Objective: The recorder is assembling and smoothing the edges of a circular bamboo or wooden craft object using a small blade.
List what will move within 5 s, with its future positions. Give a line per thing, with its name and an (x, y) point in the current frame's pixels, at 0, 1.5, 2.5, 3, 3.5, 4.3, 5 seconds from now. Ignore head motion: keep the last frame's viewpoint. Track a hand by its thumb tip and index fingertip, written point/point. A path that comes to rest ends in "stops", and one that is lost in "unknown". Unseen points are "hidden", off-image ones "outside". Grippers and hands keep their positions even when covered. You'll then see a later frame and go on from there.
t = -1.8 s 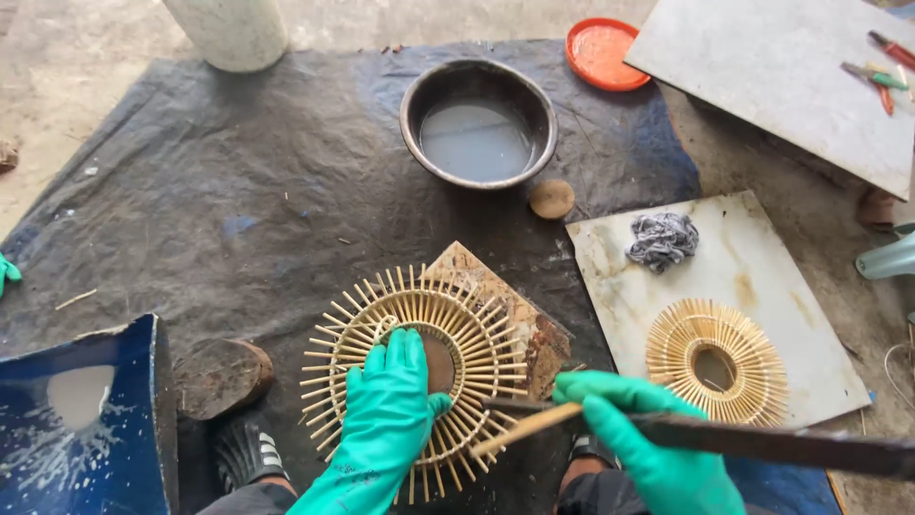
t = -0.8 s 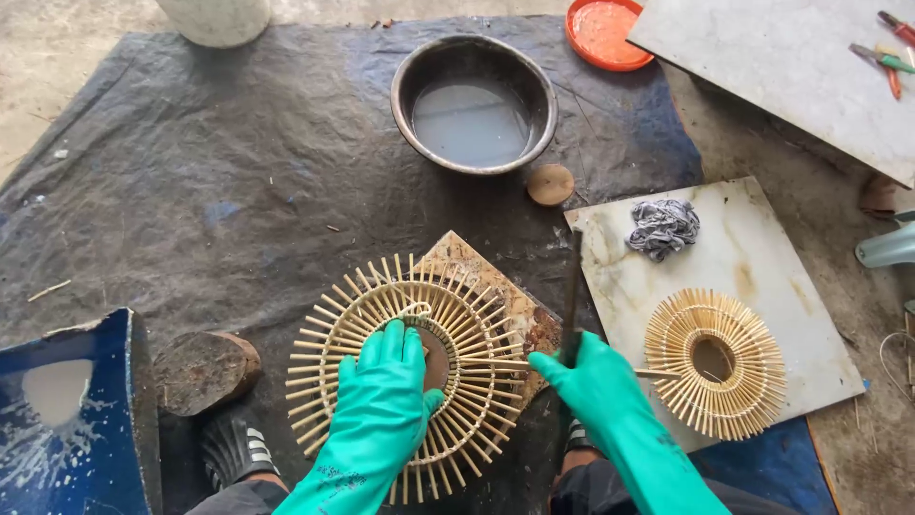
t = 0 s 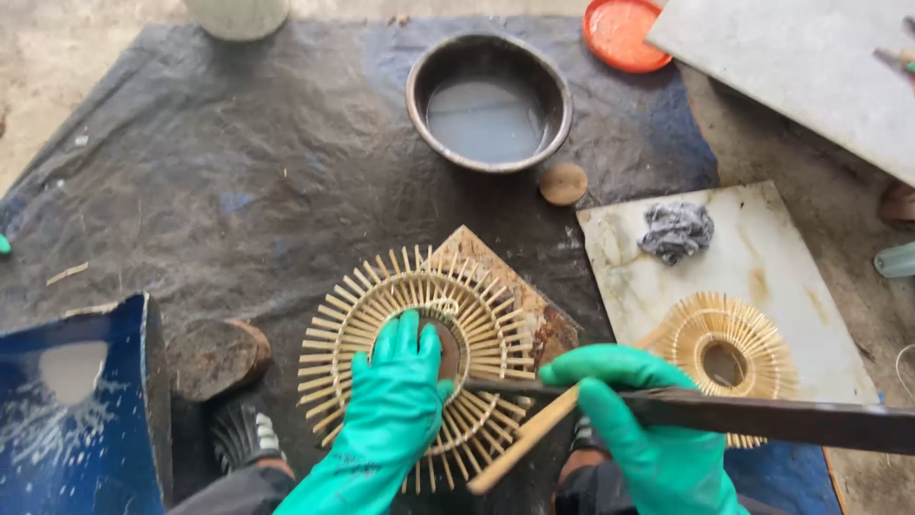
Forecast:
long dark metal blade: (686, 411) (687, 363) (577, 346) (580, 346) (580, 354) (673, 333) (576, 342)
thin bamboo stick: (569, 401) (570, 365) (580, 362) (585, 360) (588, 367) (565, 358) (584, 363)
left hand: (450, 394)/(429, 328) (448, 395)/(427, 333) (447, 397)/(424, 323) (444, 401)/(424, 325) stops
right hand: (557, 399)/(551, 381) (594, 368)/(594, 351) (550, 357)/(565, 349) (557, 358)/(581, 365) (556, 362)/(578, 356) (579, 368)/(578, 350) (552, 361)/(576, 363)

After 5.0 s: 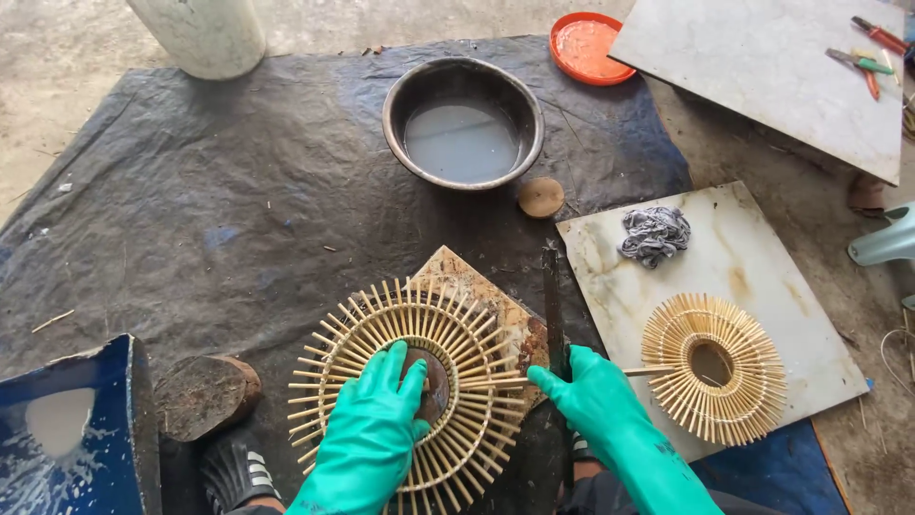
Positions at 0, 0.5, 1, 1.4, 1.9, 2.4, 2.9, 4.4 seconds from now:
long dark metal blade: (558, 358) (658, 356) (647, 356) (564, 353) (577, 342) (630, 358) (640, 400) (564, 357)
thin bamboo stick: (566, 378) (539, 385) (540, 391) (564, 376) (533, 373) (523, 385) (524, 418) (568, 372)
left hand: (429, 431)/(423, 356) (423, 425)/(418, 360) (421, 442)/(422, 375) (429, 425)/(412, 352) (425, 420)/(412, 356) (424, 411)/(419, 344) (426, 408)/(418, 345) (420, 420)/(402, 354)
right hand: (534, 378)/(559, 378) (539, 395)/(537, 376) (556, 388)/(554, 369) (538, 361)/(557, 363) (533, 375)/(553, 383) (543, 365)/(543, 349) (532, 397)/(536, 376) (530, 370)/(555, 371)

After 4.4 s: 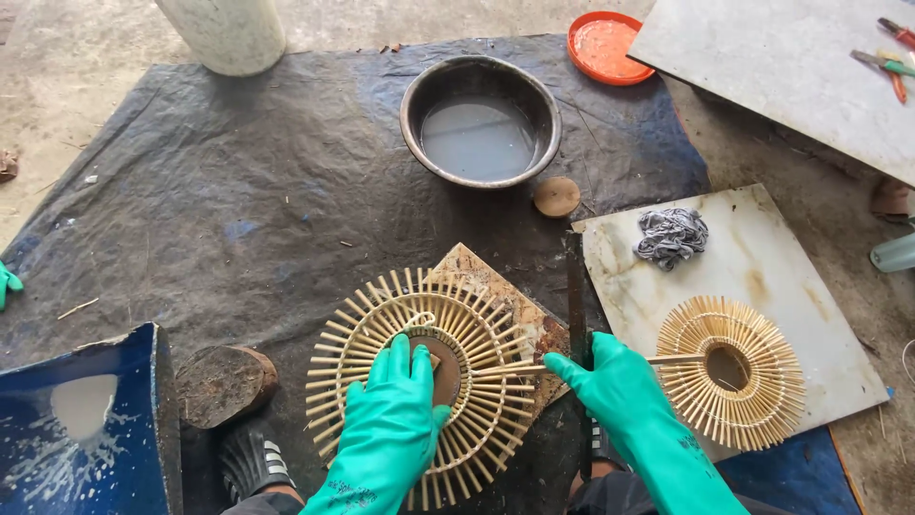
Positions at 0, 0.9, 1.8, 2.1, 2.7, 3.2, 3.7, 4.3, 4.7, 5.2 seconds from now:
long dark metal blade: (579, 351) (668, 353) (571, 357) (569, 359) (563, 422) (635, 338) (570, 344) (561, 428) (629, 356) (573, 367)
thin bamboo stick: (583, 365) (544, 369) (576, 373) (576, 376) (559, 493) (616, 356) (576, 359) (541, 481) (590, 366) (581, 372)
left hand: (433, 410)/(416, 344) (444, 411)/(424, 347) (442, 416)/(435, 353) (439, 419)/(434, 357) (440, 410)/(437, 354) (445, 405)/(431, 339) (441, 419)/(434, 347) (449, 406)/(442, 341) (430, 409)/(441, 347) (441, 423)/(424, 344)
right hand: (544, 362)/(569, 364) (571, 353)/(572, 337) (537, 366)/(558, 362) (539, 373)/(558, 370) (561, 471)/(553, 469) (590, 351)/(605, 352) (545, 358)/(572, 340) (569, 461)/(559, 472) (592, 362)/(595, 372) (549, 370)/(572, 352)

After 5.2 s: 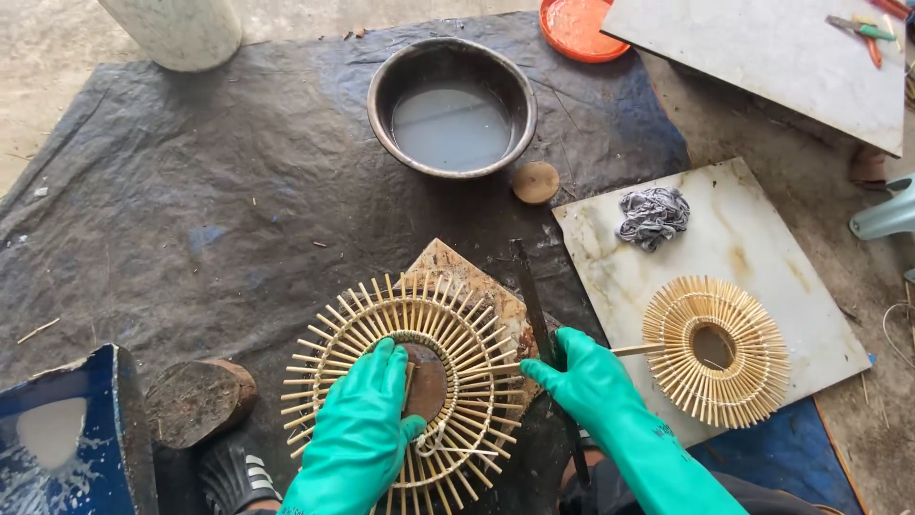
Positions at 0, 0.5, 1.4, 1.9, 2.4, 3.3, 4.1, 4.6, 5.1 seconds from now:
long dark metal blade: (549, 358) (541, 354) (547, 354) (551, 353) (545, 361) (671, 447) (670, 426) (546, 357) (625, 354)
thin bamboo stick: (558, 362) (557, 354) (561, 351) (562, 355) (559, 362) (557, 412) (546, 408) (556, 365) (550, 370)
left hand: (418, 423)/(397, 344) (426, 422)/(405, 346) (424, 419)/(418, 350) (420, 428)/(408, 356) (421, 426)/(406, 352) (422, 412)/(410, 343) (414, 416)/(414, 347) (417, 418)/(399, 340) (420, 423)/(403, 345)
right hand: (526, 362)/(548, 342) (527, 359)/(548, 343) (528, 360)/(555, 331) (525, 364)/(554, 342) (527, 373)/(546, 365) (564, 426)/(558, 393) (555, 421)/(551, 385) (518, 369)/(545, 371) (538, 392)/(556, 397)

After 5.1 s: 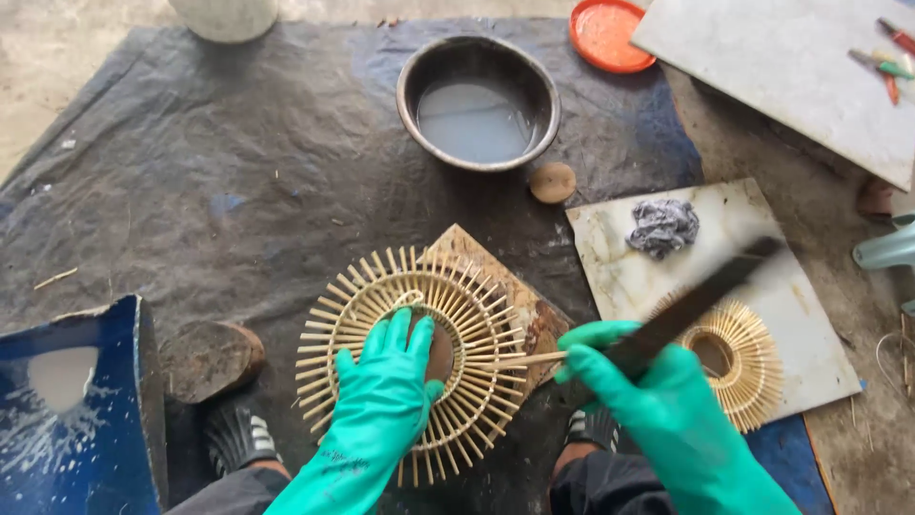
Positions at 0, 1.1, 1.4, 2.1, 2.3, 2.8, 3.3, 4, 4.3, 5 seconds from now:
long dark metal blade: (643, 343) (629, 338) (572, 350) (583, 346) (563, 351) (570, 351) (559, 362) (556, 355) (568, 352) (566, 353)
thin bamboo stick: (569, 355) (598, 348) (576, 357) (585, 353) (573, 359) (572, 361) (567, 369) (565, 361) stops
left hand: (435, 398)/(423, 322) (423, 403)/(436, 335) (431, 397)/(421, 327) (437, 397)/(411, 325) (434, 399)/(417, 324) (420, 409)/(426, 330) (429, 403)/(415, 328) (430, 410)/(424, 336) (420, 408)/(421, 337) (404, 402)/(425, 341)
right hand: (557, 374)/(571, 381) (587, 350)/(584, 336) (548, 354)/(571, 357) (555, 346)/(569, 357) (543, 354)/(566, 361) (539, 362)/(558, 356) stops

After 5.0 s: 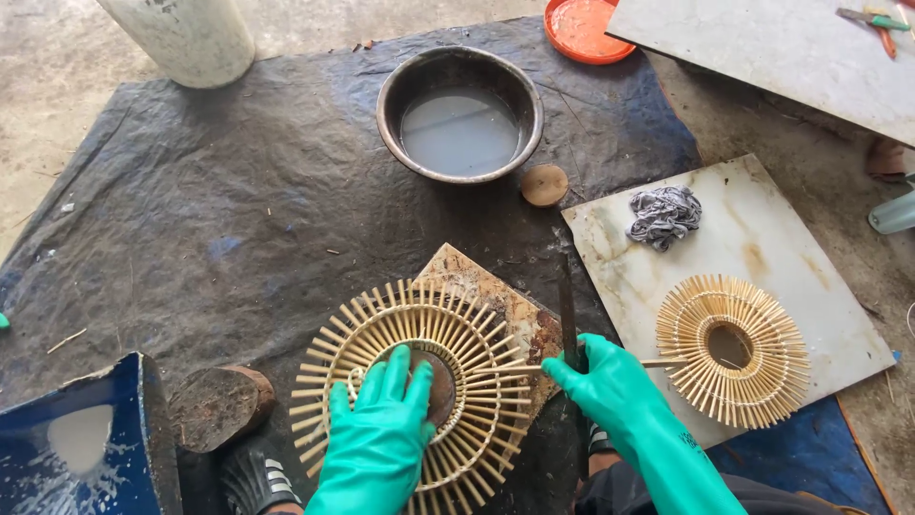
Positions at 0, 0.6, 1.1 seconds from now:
left hand: (410, 425)/(426, 360) (427, 425)/(420, 346) (430, 427)/(413, 349)

